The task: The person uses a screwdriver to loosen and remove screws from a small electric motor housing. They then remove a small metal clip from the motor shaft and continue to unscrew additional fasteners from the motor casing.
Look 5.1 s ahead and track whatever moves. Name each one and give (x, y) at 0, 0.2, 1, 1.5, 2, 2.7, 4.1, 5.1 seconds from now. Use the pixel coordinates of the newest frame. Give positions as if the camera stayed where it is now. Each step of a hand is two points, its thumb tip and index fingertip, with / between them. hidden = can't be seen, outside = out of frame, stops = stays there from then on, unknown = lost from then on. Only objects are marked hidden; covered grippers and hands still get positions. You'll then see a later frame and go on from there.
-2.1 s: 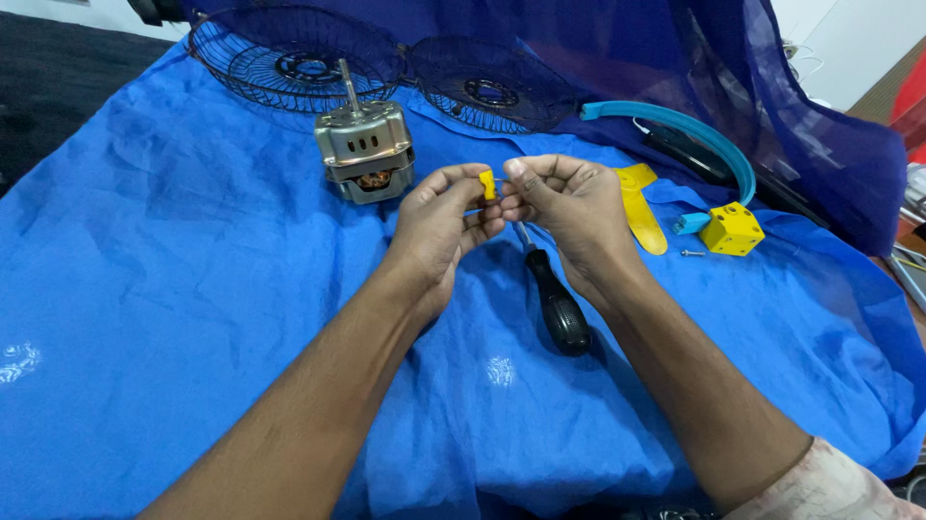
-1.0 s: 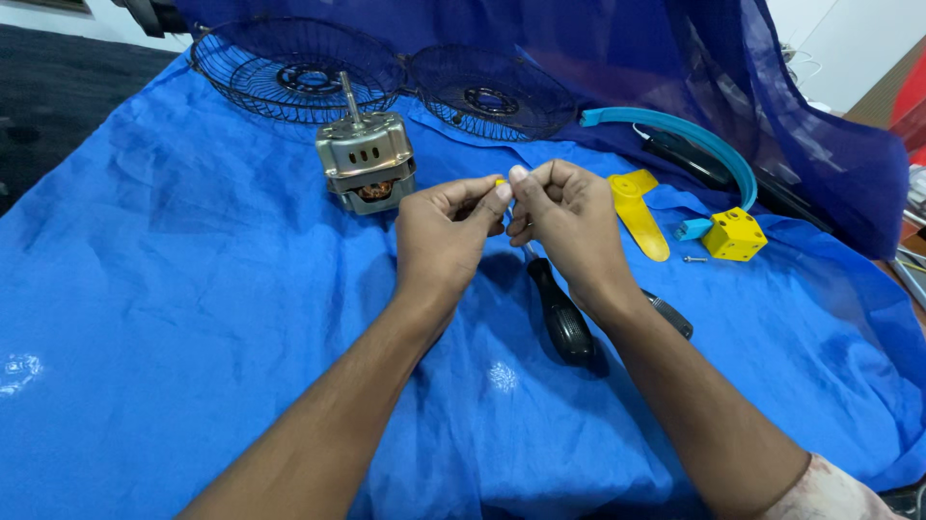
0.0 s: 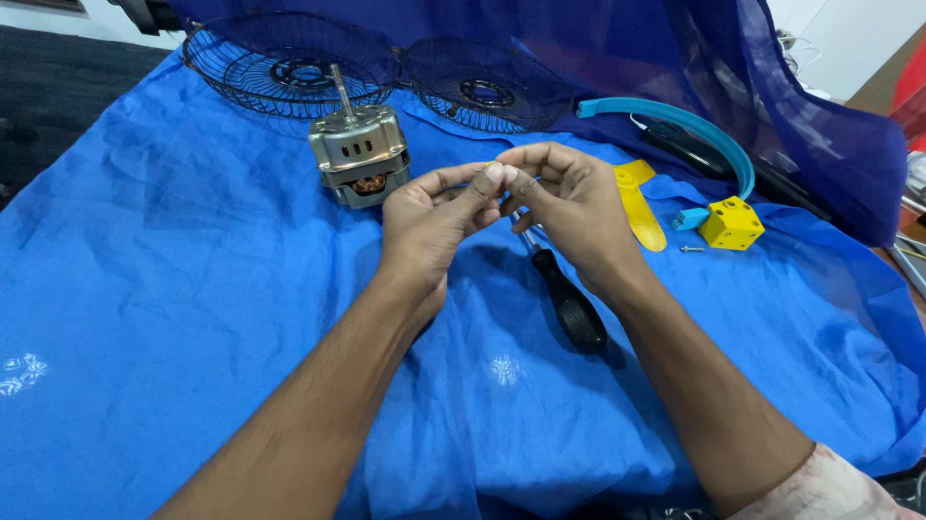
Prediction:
small yellow plastic clip: (486, 179) (486, 182) (486, 194) (501, 186) (490, 195) (679, 226) hidden (619, 217)
yellow fan blade: (635, 192) (635, 192) (635, 192) (635, 192) (635, 192) (635, 192) (541, 105) (540, 115)
left hand: (494, 172)/(493, 170) (500, 177)/(502, 178) (472, 170)/(482, 211) (486, 182)/(495, 191) (469, 168)/(484, 213) (480, 185)/(473, 221) (385, 123)/(429, 204) (375, 155)/(404, 185)
right hand: (507, 174)/(500, 172) (511, 161)/(506, 169) (488, 212)/(485, 178) (502, 199)/(501, 176) (493, 209)/(489, 189) (681, 232)/(689, 232) (573, 141)/(565, 135) (623, 222)/(628, 216)

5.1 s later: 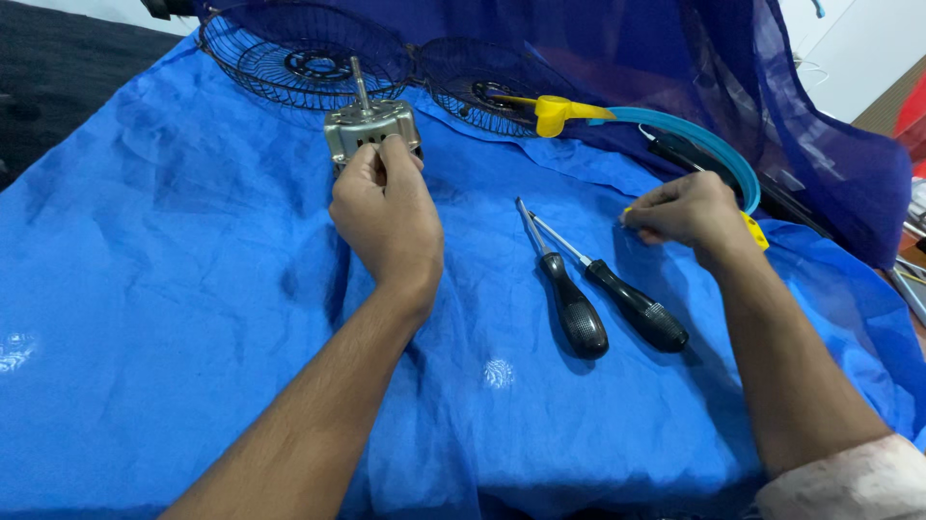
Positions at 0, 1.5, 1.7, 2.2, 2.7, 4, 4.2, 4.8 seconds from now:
small metal electric motor: (370, 133) (370, 133) (370, 133) (370, 133) (370, 133) (437, 155) (413, 146) (422, 152)
silver screw: hidden (720, 244) (688, 217) (645, 217) hidden hidden hidden hidden
black-handled flathead screwdriver: (569, 296) (569, 296) (569, 296) (569, 296) (572, 296) (576, 232) (573, 227) (623, 231)
left hand: (391, 140)/(418, 173) (398, 127)/(424, 164) (412, 124)/(438, 161) (361, 123)/(380, 161) (353, 128)/(345, 177) (438, 147)/(415, 154) (417, 149)/(347, 103) (422, 168)/(382, 109)
right hand: (630, 221)/(635, 215) (727, 253)/(736, 249) (699, 225)/(707, 222) (651, 208)/(663, 206) (553, 255)/(582, 257) (557, 221)/(553, 234) (557, 224)/(550, 231) (609, 243)/(624, 232)

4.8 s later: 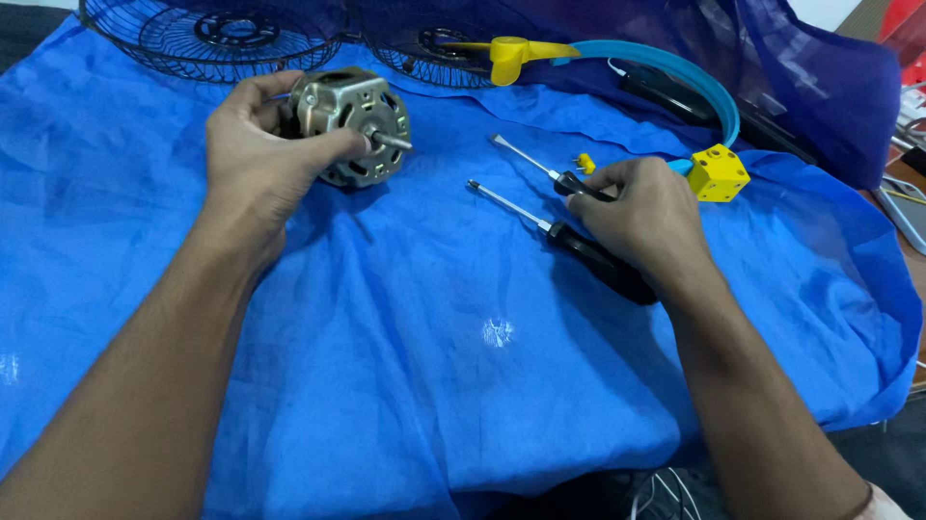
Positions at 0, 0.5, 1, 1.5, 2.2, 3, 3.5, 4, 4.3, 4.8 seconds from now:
small metal electric motor: (352, 126) (361, 126) (362, 116) (363, 118) (366, 118) (373, 119) (373, 127) (376, 121) (375, 121) (381, 127)
black-handled flathead screwdriver: (586, 192) (474, 156) stops
black-handled Phillips screwdriver: (586, 253) (583, 251) (550, 203) (507, 202) (501, 188) (499, 183) (501, 169) (491, 178) (500, 168) (508, 167)
left hand: (357, 144)/(307, 80) (373, 137)/(309, 85) (371, 126)/(301, 79) (368, 118)/(319, 79) (374, 115)/(327, 71) (389, 120)/(336, 75) (393, 129)/(348, 73) (389, 127)/(346, 69) (389, 117)/(339, 71) (398, 128)/(358, 72)
right hand: (573, 206)/(589, 193) (593, 268)/(614, 260) (552, 239)/(557, 224) (517, 190)/(485, 203) (499, 200)/(491, 193) (482, 194)/(489, 197) (483, 189)/(494, 168) (481, 208)/(488, 173) (482, 189)/(495, 173) (492, 198)/(503, 167)

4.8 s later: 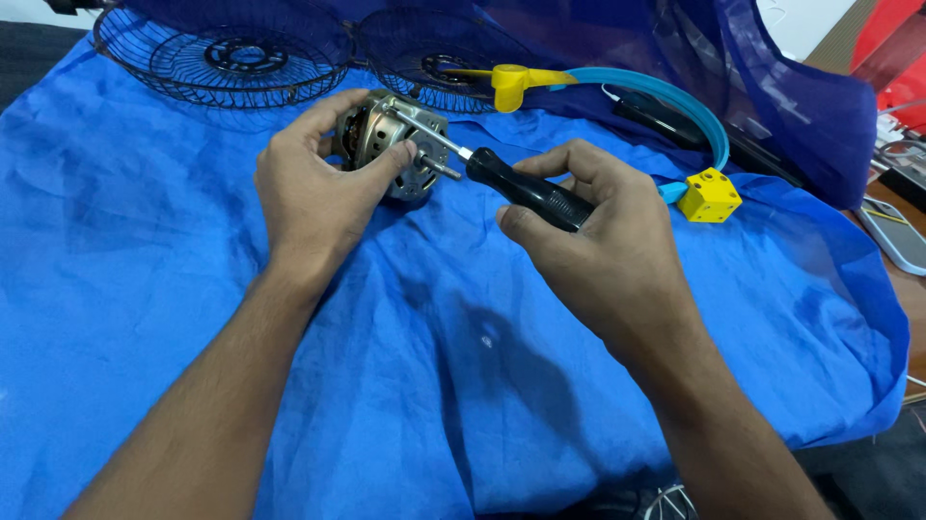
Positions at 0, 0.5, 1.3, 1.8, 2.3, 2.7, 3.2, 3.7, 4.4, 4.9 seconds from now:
small metal electric motor: (394, 147) (401, 147) (403, 146) (406, 145) (404, 147) (406, 146) (407, 149) (411, 145) (413, 147) (422, 148)
black-handled Phillips screwdriver: (517, 185) (524, 207) (537, 218) (535, 218) (535, 234) (537, 204) (547, 199) (549, 194) (539, 215) (545, 209)
left hand: (408, 148)/(367, 93) (413, 154)/(373, 96) (422, 161)/(384, 94) (423, 181)/(389, 97) (432, 158)/(389, 101) (433, 148)/(389, 99) (435, 150)/(391, 101) (422, 135)/(392, 100) (429, 166)/(397, 72) (426, 166)/(420, 141)
right hand: (504, 217)/(514, 186) (544, 174)/(493, 214) (550, 194)/(525, 232) (570, 188)/(538, 223) (567, 208)/(515, 240) (541, 224)/(543, 216) (550, 215)/(564, 190) (552, 212)/(567, 184) (558, 201)/(551, 218) (561, 196)/(558, 216)

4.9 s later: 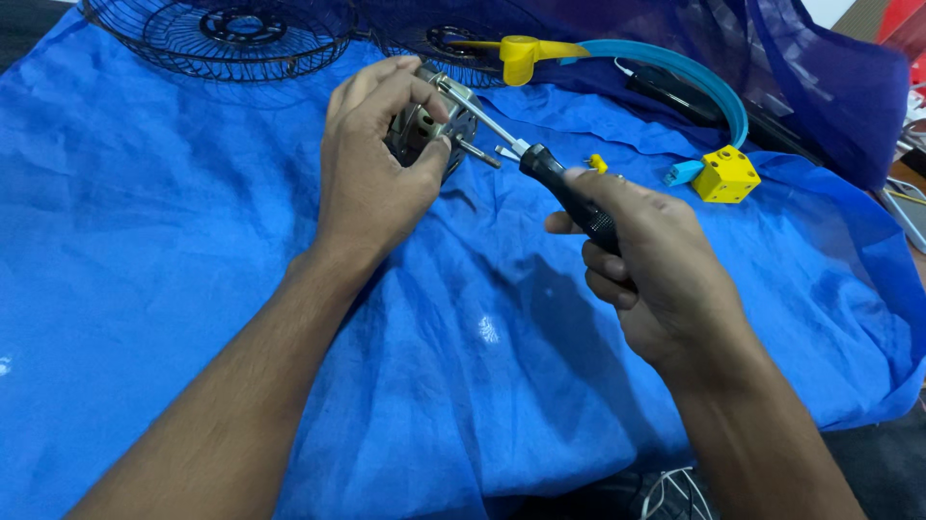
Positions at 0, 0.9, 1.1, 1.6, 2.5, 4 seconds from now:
left hand: (440, 143)/(435, 118) (411, 131)/(429, 154) (412, 119)/(427, 148) (386, 113)/(413, 152) (428, 136)/(412, 155) (417, 133)/(422, 136)
right hand: (582, 176)/(577, 196) (605, 176)/(582, 183) (608, 177)/(599, 184) (624, 162)/(604, 171) (636, 176)/(616, 178) (618, 164)/(603, 164)

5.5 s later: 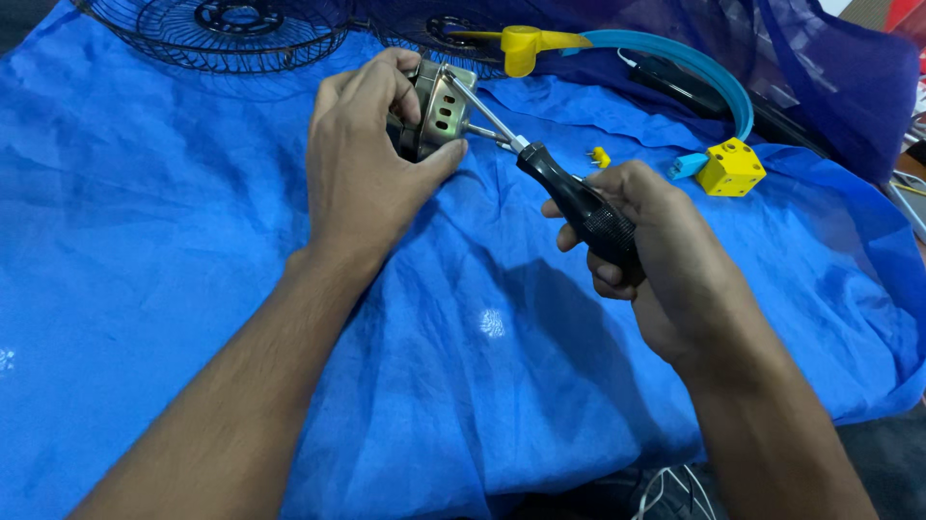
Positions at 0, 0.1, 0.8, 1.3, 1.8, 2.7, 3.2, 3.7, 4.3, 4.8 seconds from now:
small metal electric motor: (437, 111) (433, 111) (421, 108) (420, 112) (420, 117) (411, 119) (418, 120) stops
black-handled Phillips screwdriver: (566, 192) (565, 188) (562, 187) (565, 181) (563, 176) (579, 170) (579, 171) (575, 181) (560, 202) (566, 213)
left hand: (458, 150)/(409, 117) (455, 146)/(407, 95) (444, 133)/(398, 69) (444, 132)/(401, 71) (439, 133)/(396, 72) (434, 131)/(385, 67) (438, 132)/(393, 70) (444, 133)/(390, 82) stops
right hand: (602, 172)/(555, 208) (596, 178)/(555, 205) (591, 166)/(569, 203) (568, 193)/(568, 187) (569, 193)/(584, 160) (567, 193)/(599, 152) (579, 194)/(611, 148) (572, 198)/(596, 158) (566, 199)/(566, 173) (592, 187)/(564, 198)

